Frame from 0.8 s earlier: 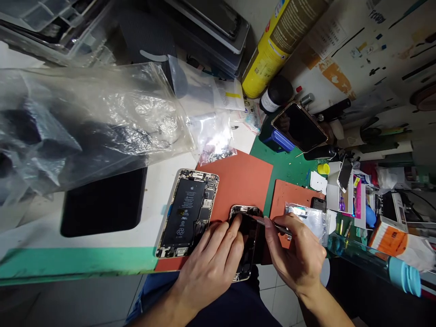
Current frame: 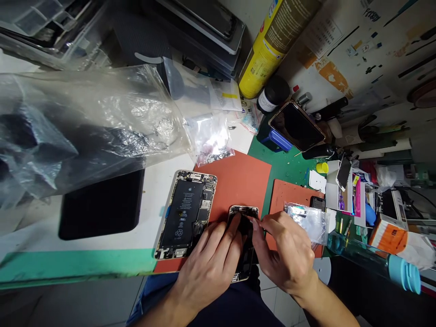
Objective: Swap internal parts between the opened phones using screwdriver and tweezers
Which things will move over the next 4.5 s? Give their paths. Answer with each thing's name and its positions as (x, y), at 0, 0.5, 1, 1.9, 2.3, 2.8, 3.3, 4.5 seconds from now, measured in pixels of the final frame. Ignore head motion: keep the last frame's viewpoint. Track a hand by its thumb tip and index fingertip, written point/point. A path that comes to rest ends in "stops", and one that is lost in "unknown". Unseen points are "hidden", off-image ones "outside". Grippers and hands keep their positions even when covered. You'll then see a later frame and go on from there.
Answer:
opened gold phone with exposed battery: (244, 242) (244, 242) (244, 242) (256, 282) outside outside outside outside
silver screwdriver with red cap: (258, 221) (264, 224) (275, 206) (268, 215) stops
left hand: (231, 244)/(240, 231) (233, 240)/(239, 232) (211, 275)/(214, 275) (244, 321)/(236, 298) outside/(234, 263) outside/(232, 279) outside/(233, 280) outside/(233, 286)
right hand: (257, 227)/(255, 227) (267, 225)/(267, 230) (274, 220)/(266, 217) (287, 291)/(259, 294) outside outside outside outside

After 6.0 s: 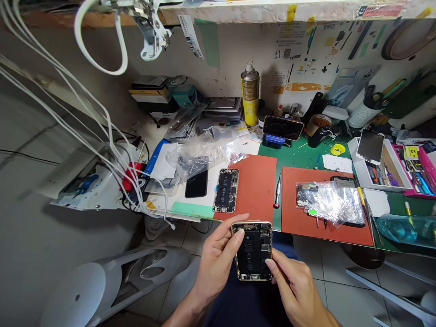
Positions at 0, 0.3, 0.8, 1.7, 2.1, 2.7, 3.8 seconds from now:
opened gold phone with exposed battery: (253, 251) (252, 256) (259, 265) (258, 267) (254, 268) (249, 262) (249, 249)
left hand: (241, 231)/(245, 215) (239, 232)/(245, 209) (234, 222)/(243, 207) (233, 220)/(242, 206) (232, 222)/(242, 206) (230, 223)/(242, 207) (245, 217)/(244, 210)
right hand: (269, 264)/(254, 249) (266, 263)/(252, 258) (270, 255)/(258, 270) (271, 257)/(250, 266) (267, 262)/(251, 275) (261, 265)/(250, 277) (260, 256)/(249, 266)

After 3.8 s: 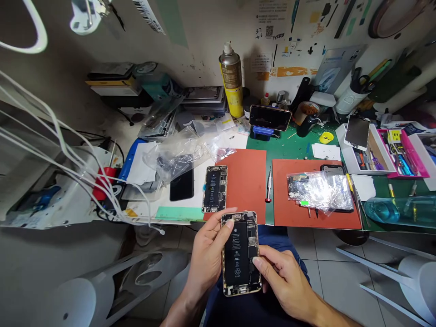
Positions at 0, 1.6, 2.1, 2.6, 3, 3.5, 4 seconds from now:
opened gold phone with exposed battery: (240, 253) (246, 191) stops
clear zip bag with circuit board: (309, 190) (309, 190) (310, 183) (301, 181) (269, 220) (281, 223) (277, 225)
right hand: (253, 256)/(244, 266) (253, 196)/(252, 202) (327, 196)/(324, 192) (320, 194)/(305, 190) (311, 245)/(295, 236) (303, 228)/(300, 226) (301, 235)/(303, 224)

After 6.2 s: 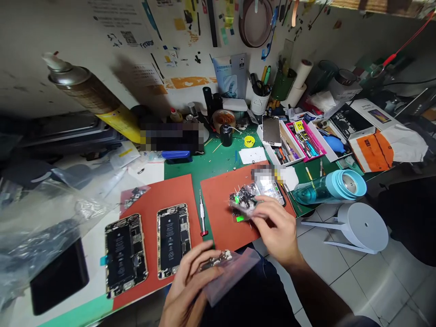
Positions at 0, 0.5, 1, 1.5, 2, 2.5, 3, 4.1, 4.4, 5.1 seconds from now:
clear zip bag with circuit board: (229, 273) (238, 261) (241, 263) (238, 272) (235, 274) (230, 287) (224, 266) (164, 265) (167, 262) (251, 320)
small clear bag of dark parts: (245, 208) (243, 221) (244, 223) (244, 231) (254, 257) hidden hidden hidden hidden hidden
small clear parts bag with white label: hidden (243, 203) (243, 203) (243, 203) (243, 203) (239, 208) (235, 236) (250, 219) (239, 212) (239, 212)
left hand: (211, 279)/(223, 274) (218, 264)/(235, 256) (217, 269)/(237, 256) (214, 271)/(231, 260) (215, 274)/(230, 267) (208, 284)/(224, 276) (212, 264)/(222, 259) (169, 263)/(162, 263) (174, 261)/(162, 259) (235, 321)/(234, 306)
right hand: (256, 214)/(249, 220) (259, 225)/(255, 219) (264, 229)/(262, 218) (256, 237)/(251, 230) (250, 223)/(246, 220) (242, 204)/(245, 192) (228, 234)/(232, 228) (249, 214)/(248, 206) (283, 218)/(279, 212) (269, 314)/(262, 271)

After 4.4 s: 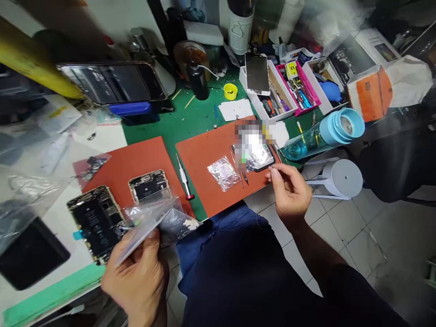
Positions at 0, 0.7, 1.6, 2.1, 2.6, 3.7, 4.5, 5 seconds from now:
clear zip bag with circuit board: (150, 228) (244, 260) (188, 260) (175, 244) (190, 230) (186, 249) (199, 244) (208, 241)
left hand: (157, 226)/(144, 226) (229, 263)/(227, 253) (153, 261)/(179, 226) (144, 249)/(158, 228) (162, 234)/(158, 221) (167, 243)/(169, 225) (175, 241)/(174, 221) (189, 235)/(170, 217)
right hand: (271, 173)/(267, 168) (260, 254)/(252, 223) (179, 267)/(192, 253) (185, 249)/(196, 217) (220, 216)/(224, 207) (201, 242)/(192, 238) (255, 171)/(257, 166) (217, 186)/(230, 173)

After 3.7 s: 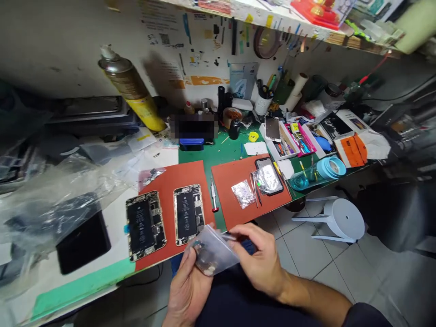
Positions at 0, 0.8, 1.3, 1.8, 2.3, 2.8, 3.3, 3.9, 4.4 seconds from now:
clear zip bag with circuit board: (213, 251) (213, 259) (227, 251) (227, 245) (223, 244) (222, 234) (221, 236) (228, 230) (222, 240)
small clear parts bag with white label: (243, 193) (243, 193) (243, 193) (243, 192) (247, 200) (235, 217) (231, 217) (248, 200) (242, 188)
left hand: (192, 248)/(196, 231) (195, 251)/(194, 233) (216, 240)/(196, 225) (212, 244)/(212, 241) (213, 245)/(215, 241) (221, 224)/(226, 223) (221, 224)/(224, 227) (211, 223)/(218, 221) (212, 225)/(204, 209)
right hand: (233, 240)/(227, 235) (271, 193)/(271, 190) (239, 202)/(250, 193) (251, 198)/(248, 198) (251, 199)/(251, 206) (245, 209)/(247, 219) (237, 221)/(238, 209) (253, 209)/(252, 199) (245, 218)/(233, 214)

